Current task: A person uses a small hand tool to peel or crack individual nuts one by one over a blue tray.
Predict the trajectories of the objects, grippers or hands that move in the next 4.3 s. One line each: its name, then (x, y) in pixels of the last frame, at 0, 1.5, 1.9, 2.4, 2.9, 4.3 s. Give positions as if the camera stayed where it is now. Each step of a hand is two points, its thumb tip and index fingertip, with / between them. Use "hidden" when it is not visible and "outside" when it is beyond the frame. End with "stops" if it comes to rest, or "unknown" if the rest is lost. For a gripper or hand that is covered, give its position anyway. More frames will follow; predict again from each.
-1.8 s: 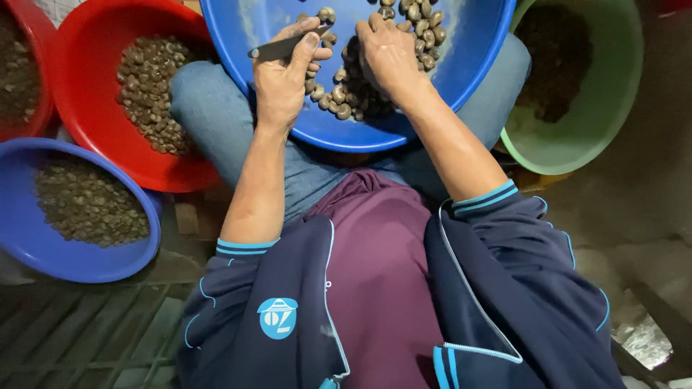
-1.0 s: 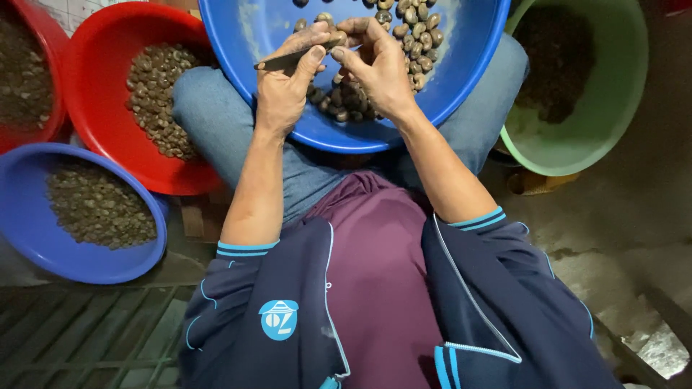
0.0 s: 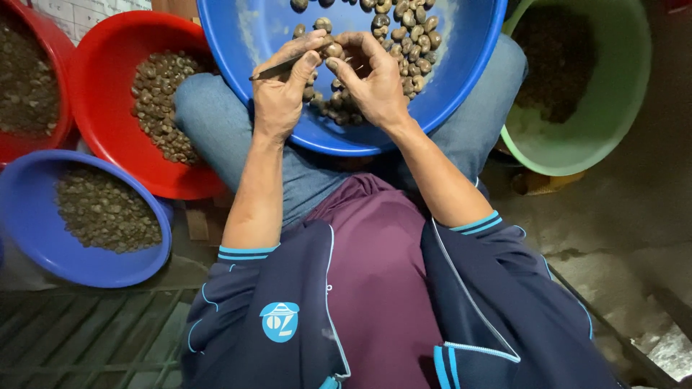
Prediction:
brown cashew nut: hidden hidden hidden hidden (338, 55) (446, 25)
left hand: (318, 60)/(320, 42) (306, 53)/(309, 39) (305, 52)/(308, 36) (304, 54)/(308, 41) (320, 63)/(325, 48) (316, 47)/(318, 34)
right hand: (330, 64)/(335, 42) (571, 43)/(592, 29) (455, 48)/(460, 22) (344, 102)/(337, 87) (336, 66)/(335, 43) (431, 45)/(448, 26)

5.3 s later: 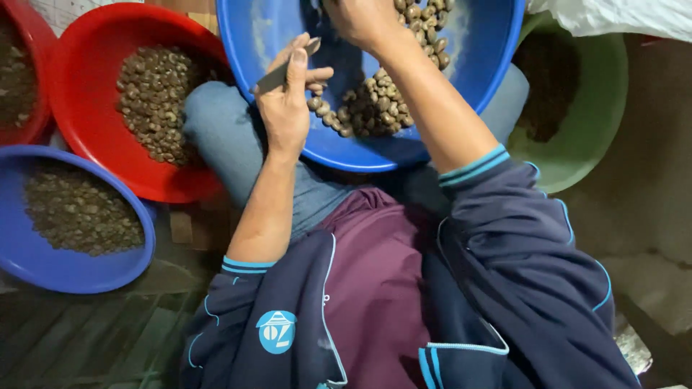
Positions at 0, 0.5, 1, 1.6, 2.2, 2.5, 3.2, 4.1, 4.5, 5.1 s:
small dark knife: (283, 69) (288, 67) (286, 79) (299, 55) (312, 75) (330, 84) (322, 81) (323, 81) (327, 82) (319, 75)
brown cashew nut: hidden hidden hidden hidden (358, 51) (370, 65) (370, 75) (374, 75) (377, 73) (524, 51)
left hand: (300, 57)/(304, 36) (308, 53)/(312, 36) (308, 66)/(311, 47) (311, 54)/(311, 37) (341, 67)/(347, 50) (362, 83)/(370, 69) (353, 76)/(361, 60) (354, 79)/(361, 63) (356, 81)/(362, 65) (344, 69)/(351, 56)

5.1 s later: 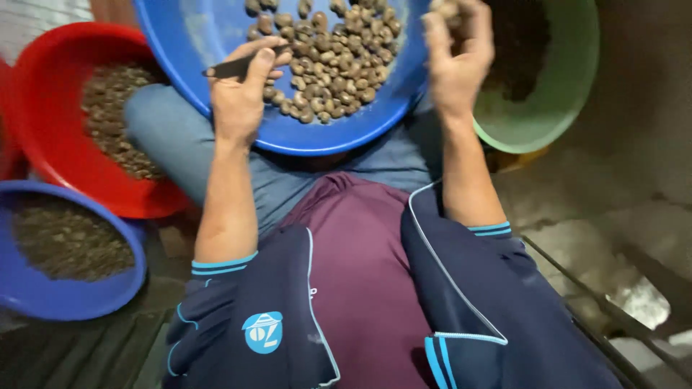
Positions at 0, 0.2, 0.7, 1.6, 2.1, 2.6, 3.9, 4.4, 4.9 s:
small dark knife: (244, 65) (240, 61) (230, 64) (242, 69) (239, 71) (246, 72) (244, 69) (249, 68) (252, 72)
brown cashew nut: (444, 9) (521, 17) hidden hidden hidden hidden hidden hidden hidden
left hand: (269, 55)/(274, 41) (267, 55)/(270, 39) (250, 53)/(252, 36) (271, 60)/(273, 39) (267, 61)/(271, 42) (276, 67)/(280, 48) (268, 60)/(270, 43) (272, 59)/(276, 41) (280, 65)/(284, 46)
right hand: (428, 22)/(442, 2) (506, 29)/(546, 7) (313, 54)/(301, 30) (298, 51)/(291, 32) (294, 61)/(292, 39) (291, 67)/(295, 43) unknown

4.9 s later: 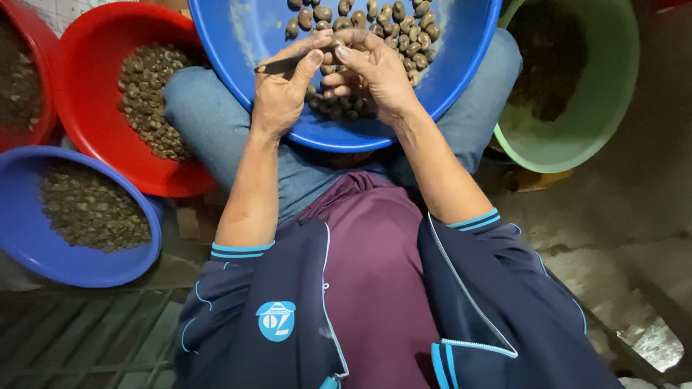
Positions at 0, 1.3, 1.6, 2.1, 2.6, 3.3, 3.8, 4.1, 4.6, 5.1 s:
small dark knife: (292, 62) (308, 67) (292, 62) (293, 58) (295, 63) stops
brown cashew nut: (336, 45) (349, 56) (372, 49) hidden hidden hidden hidden hidden hidden hidden
left hand: (320, 57)/(326, 39) (334, 67)/(341, 54) (323, 56)/(330, 42) (317, 52)/(322, 38) (316, 58)/(321, 42) (321, 58)/(325, 38) (326, 63)/(333, 48) (326, 62)/(332, 46) stops
right hand: (344, 52)/(340, 38) (338, 70)/(344, 41) (367, 63)/(378, 42) (559, 42)/(596, 27) (407, 18)/(410, 3) (342, 63)/(339, 30) (349, 58)/(337, 37) (351, 56)/(335, 41) (350, 56)/(341, 47) (352, 55)/(345, 30)

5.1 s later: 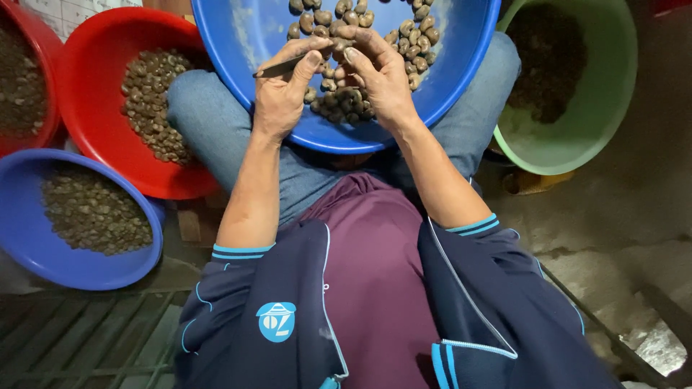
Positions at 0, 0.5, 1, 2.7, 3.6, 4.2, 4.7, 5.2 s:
small dark knife: (290, 65) (295, 66) (288, 60) (273, 62) (280, 68) (284, 65) (289, 66) (298, 73)
brown cashew nut: (341, 49) (341, 51) (434, 31) hidden hidden hidden hidden hidden
left hand: (319, 59)/(325, 42) (327, 64)/(333, 48) (318, 52)/(323, 37) (294, 48)/(298, 35) (302, 56)/(303, 40) (304, 56)/(306, 41) (311, 56)/(313, 42) (330, 67)/(337, 52)
right hand: (348, 54)/(342, 30) (342, 64)/(337, 28) (426, 49)/(436, 24) unknown

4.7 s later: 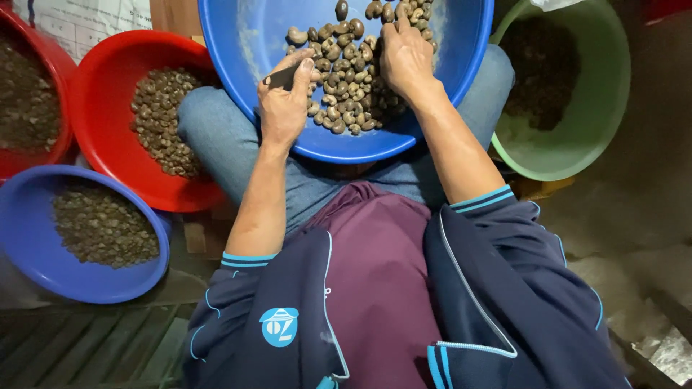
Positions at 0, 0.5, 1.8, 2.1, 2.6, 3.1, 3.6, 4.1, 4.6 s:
left hand: (307, 65)/(310, 52) (325, 73)/(331, 59) (320, 67)/(325, 52) (322, 69)/(327, 55) (324, 71)/(331, 57) (326, 72)/(331, 57) (316, 60)/(320, 47) (314, 63)/(319, 49) (304, 62)/(309, 46)
right hand: (390, 46)/(393, 37) (354, 58)/(343, 37) (338, 80)/(339, 48) (338, 77)/(344, 44) (337, 76)/(347, 49) (335, 75)/(341, 65) (481, 46)/(491, 32) (457, 136)/(452, 114) (373, 320)/(345, 320)

